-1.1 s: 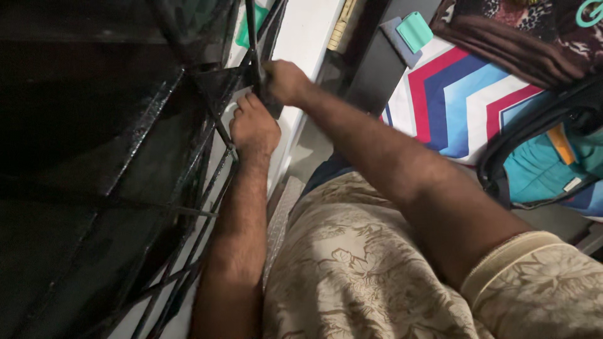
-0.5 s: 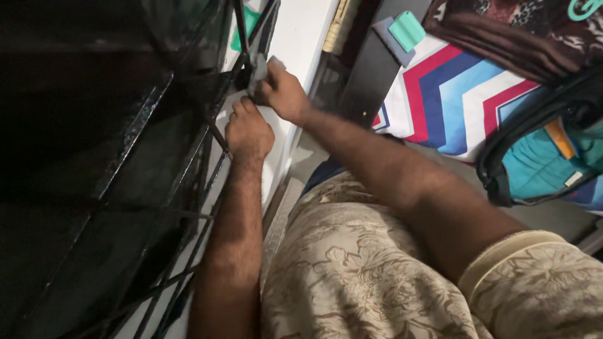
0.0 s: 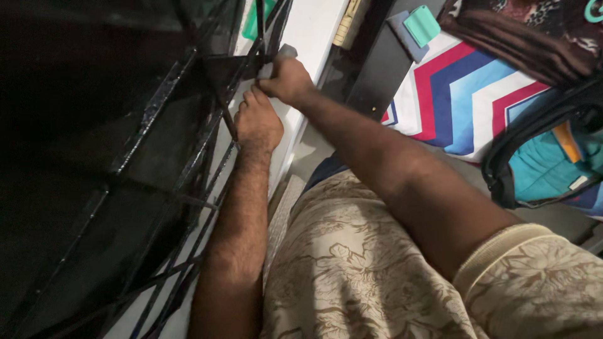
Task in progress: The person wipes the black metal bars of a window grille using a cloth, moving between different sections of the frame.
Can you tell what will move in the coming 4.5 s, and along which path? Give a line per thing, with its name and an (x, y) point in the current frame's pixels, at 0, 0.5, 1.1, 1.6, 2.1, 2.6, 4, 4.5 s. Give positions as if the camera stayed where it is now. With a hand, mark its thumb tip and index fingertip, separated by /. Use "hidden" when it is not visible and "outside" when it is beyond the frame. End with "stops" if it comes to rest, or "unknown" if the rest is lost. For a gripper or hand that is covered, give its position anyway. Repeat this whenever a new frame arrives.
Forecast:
grey cleaning cloth: (276, 62) (267, 60) (278, 52) (281, 66) (282, 58) (286, 99) outside hidden
left hand: (267, 111)/(252, 87) (267, 106)/(254, 86) (271, 105)/(254, 83) (269, 109)/(254, 84) (269, 108)/(254, 83) (278, 106)/(262, 81) unknown
right hand: (262, 84)/(276, 74) (264, 63)/(273, 51) (276, 88)/(274, 65) (297, 90)/(278, 72) (278, 72)/(273, 72) (280, 87)/(274, 93) outside unknown

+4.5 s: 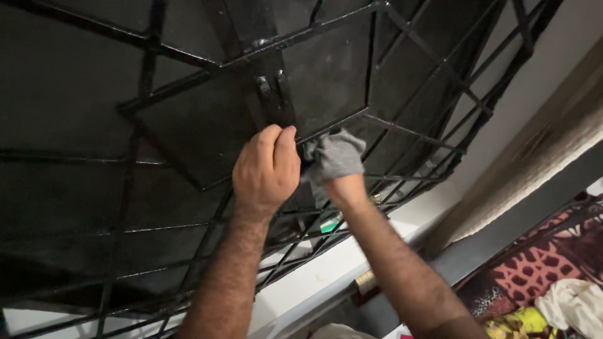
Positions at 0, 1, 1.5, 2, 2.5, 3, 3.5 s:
grey cleaning cloth: (335, 157) (333, 179) (325, 190) (338, 195) (339, 170) (373, 157) hidden
left hand: (289, 140)/(291, 127) (283, 145)/(282, 135) (286, 149)/(285, 137) (267, 153)/(258, 154) (276, 150)/(264, 164) (278, 157)/(267, 155) unknown
right hand: (313, 145)/(312, 147) (313, 171)/(312, 166) (312, 194)/(316, 188) (324, 194)/(321, 187) (333, 193)/(332, 174) (385, 153)/(380, 147) unknown

